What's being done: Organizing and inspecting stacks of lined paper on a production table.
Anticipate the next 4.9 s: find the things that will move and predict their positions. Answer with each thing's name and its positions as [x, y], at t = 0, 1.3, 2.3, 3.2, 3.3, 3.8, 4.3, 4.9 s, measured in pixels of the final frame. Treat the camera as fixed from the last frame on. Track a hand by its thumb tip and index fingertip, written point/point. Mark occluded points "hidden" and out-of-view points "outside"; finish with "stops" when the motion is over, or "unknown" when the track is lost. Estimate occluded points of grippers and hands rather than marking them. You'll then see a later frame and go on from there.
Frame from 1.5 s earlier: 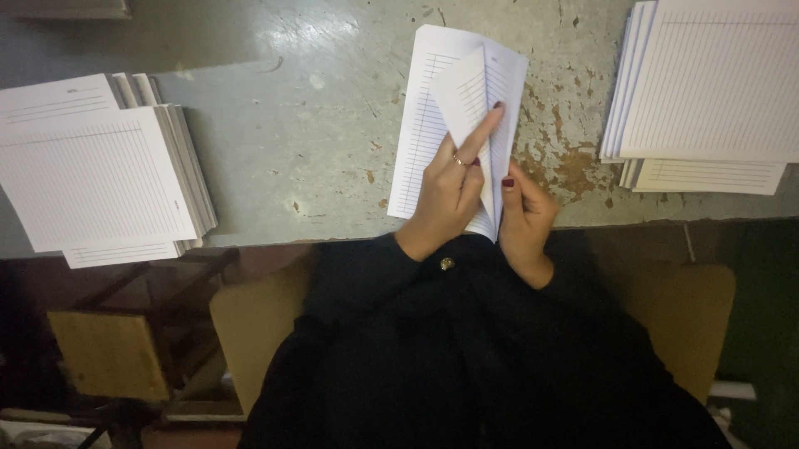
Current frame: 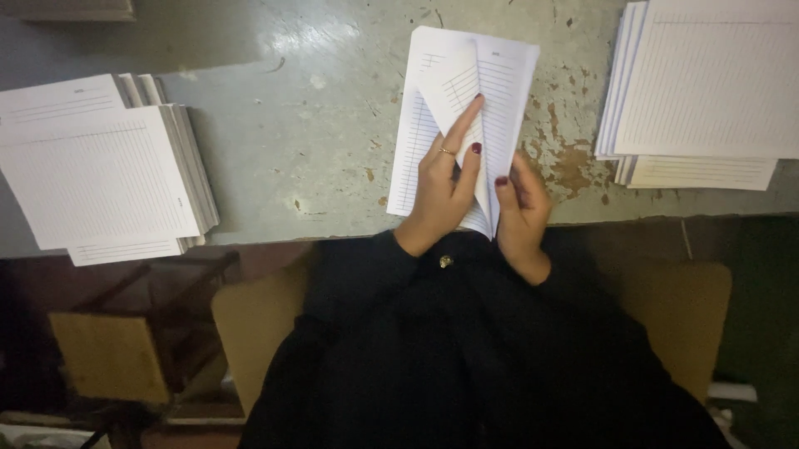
bundle of lined paper: [464, 127] [460, 146] [498, 169] [500, 148] [506, 165] [507, 133] [515, 138] [495, 140]
thin bundle of lined sheets: hidden [248, 59] [353, 121] stops
left hand: [474, 147]/[476, 102] [288, 190]/[287, 138] [422, 205]/[433, 171] [444, 185]/[411, 139] [470, 181]/[465, 144] [484, 154]/[497, 148] [490, 138]/[501, 126] [487, 148]/[501, 127]
right hand: [500, 175]/[505, 142] [509, 168]/[519, 133] [533, 169]/[536, 149] [525, 206]/[545, 165] [530, 214]/[547, 169] [544, 165]/[542, 153] [546, 161]/[543, 134] [513, 178]/[543, 132]

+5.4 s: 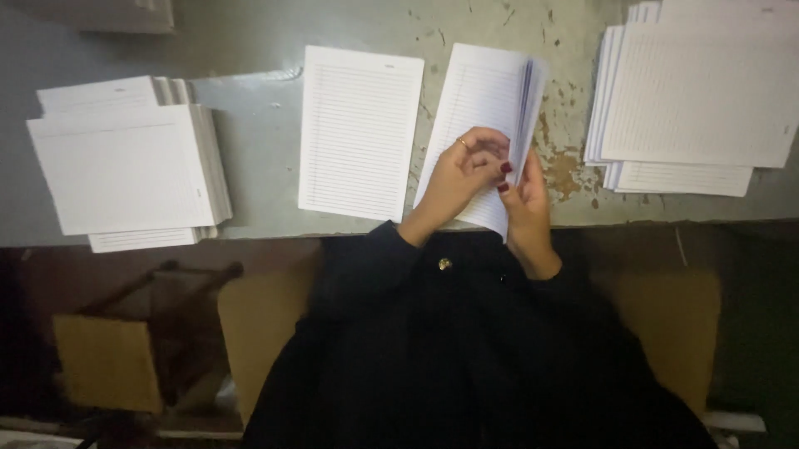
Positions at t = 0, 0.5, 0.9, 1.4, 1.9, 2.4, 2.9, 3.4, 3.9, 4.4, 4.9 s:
bundle of lined paper: [482, 135] [487, 130] [489, 128] [489, 131] [491, 132] [489, 133] [485, 135] [486, 134] [491, 135] [500, 141] [481, 150]
small batch of lined sheets: hidden hidden hidden hidden hidden hidden hidden hidden [489, 124] [456, 153] [265, 186]
left hand: [509, 163]/[507, 137] [515, 167]/[509, 139] [514, 165]/[509, 139] [513, 164]/[509, 140] [513, 164]/[511, 142] [497, 153]/[473, 101] [512, 165]/[510, 141] [510, 162]/[510, 140] [497, 156]/[494, 152] [453, 161]/[448, 156] [310, 189]/[316, 176]
right hand: [506, 177]/[531, 135] [511, 180]/[525, 138] [510, 179]/[528, 136] [511, 179]/[529, 136] [516, 180]/[530, 140] [512, 175]/[523, 137] [508, 174]/[521, 136] [509, 178]/[524, 137] [525, 175]/[529, 144] [520, 174]/[551, 133] [514, 185]/[550, 143]

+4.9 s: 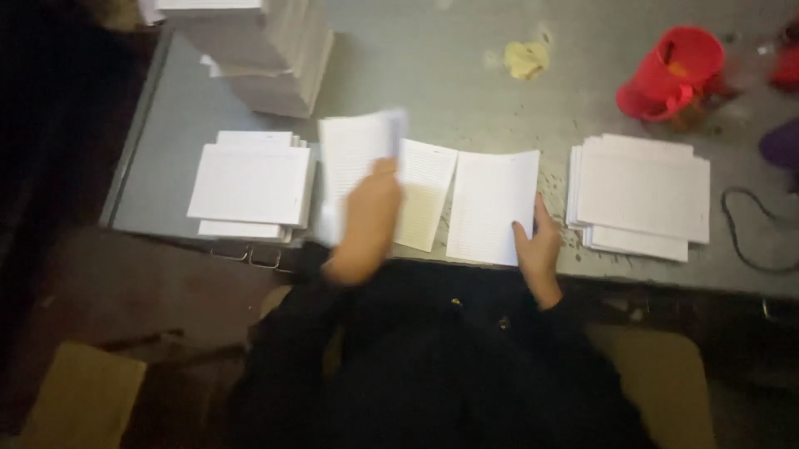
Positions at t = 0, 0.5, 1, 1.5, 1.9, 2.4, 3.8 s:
thin bundle of lined sheets: [418, 193] [412, 190] [401, 249] [378, 202] [384, 215] [371, 215] [647, 201]
small batch of lined sheets: [360, 175] [411, 208] [406, 263] [379, 208] [387, 216] [375, 214] hidden
left hand: [386, 182]/[391, 174] [403, 194]/[382, 163] [391, 262]/[380, 237] [349, 216]/[348, 206] [350, 225]/[347, 206] [351, 242]/[339, 224] [279, 16]/outside
right hand: [517, 225]/[540, 196] [484, 231]/[496, 214] [422, 265]/[420, 266] [434, 211]/[429, 209] [430, 208]/[432, 172] [427, 224]/[423, 206] [572, 208]/[575, 187]

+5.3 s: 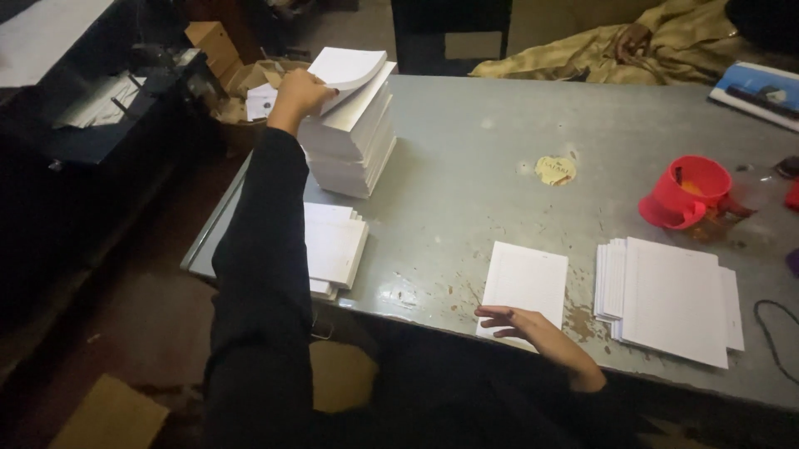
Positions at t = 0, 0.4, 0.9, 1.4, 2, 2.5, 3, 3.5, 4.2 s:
bundle of lined paper: [524, 293] [524, 293] [524, 293] [524, 293] [529, 294] [529, 328] [509, 344] [531, 275] [521, 279]
sheaf of lined paper: [342, 71] [336, 75] [293, 34] [497, 308] [534, 295] [533, 328] [513, 344] [531, 280] hidden
left hand: [335, 92]/[319, 103] [322, 96]/[325, 101] [287, 15]/[282, 30] [514, 346]/[526, 327] [512, 310]/[501, 276] [515, 342]/[500, 309] [478, 307]/[483, 307] [493, 273]/[495, 256] [478, 281]/[488, 267]
right hand: [507, 311]/[478, 311] [503, 313]/[476, 313] [533, 301]/[502, 294] [577, 283]/[525, 284] [553, 285]/[567, 262] [560, 368]/[557, 382] [537, 361]/[538, 334] [553, 306]/[558, 293] [537, 306]/[543, 293]

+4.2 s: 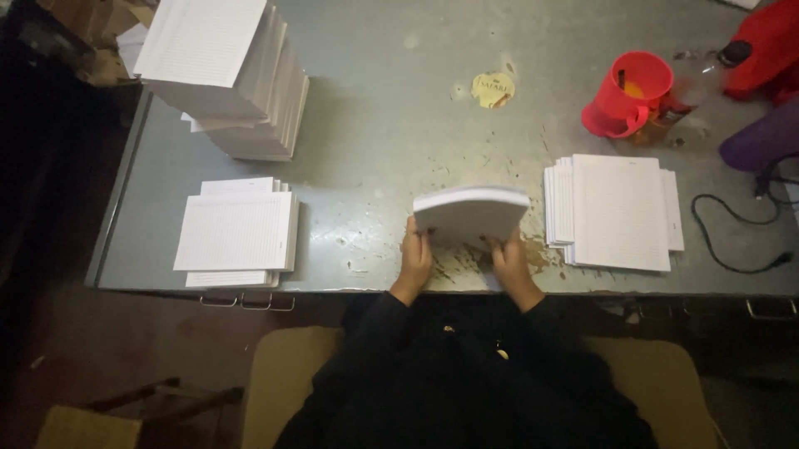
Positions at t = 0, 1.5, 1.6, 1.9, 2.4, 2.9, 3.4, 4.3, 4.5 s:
bundle of lined paper: [469, 215] [466, 216] [465, 217] [464, 219] [461, 221] [462, 222] [454, 234] [411, 216] [398, 165]
left hand: [425, 229]/[433, 213] [426, 229]/[434, 224] [426, 229]/[434, 225] [427, 229]/[436, 226] [425, 236]/[436, 225] [425, 232]/[432, 227] [410, 253]/[422, 236] [372, 231]/[370, 224] [358, 190]/[361, 177]
right hand: [489, 239]/[493, 225] [511, 238]/[511, 245] [510, 236]/[510, 241] [510, 247]/[503, 242] [506, 246]/[505, 228] [520, 240]/[516, 227] [513, 246]/[545, 240] [476, 212]/[481, 202] [453, 146]/[464, 137]

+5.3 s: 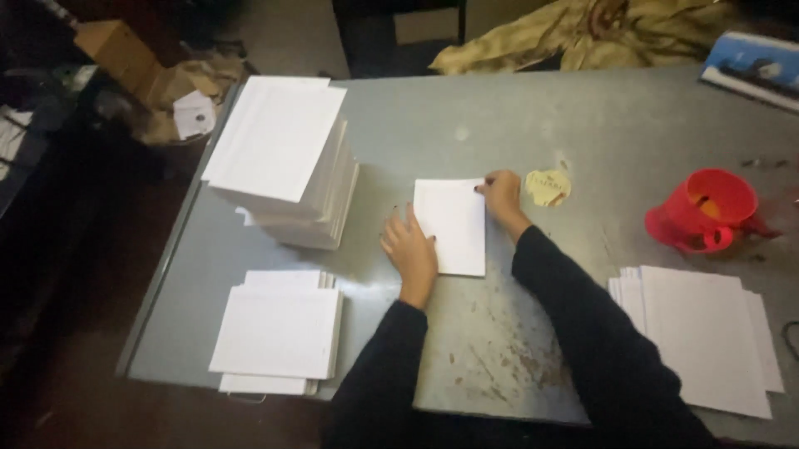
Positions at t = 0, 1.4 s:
left hand: [431, 238]/[407, 206] [677, 340]/[623, 307]
right hand: [478, 188]/[484, 179] [705, 375]/[708, 369]

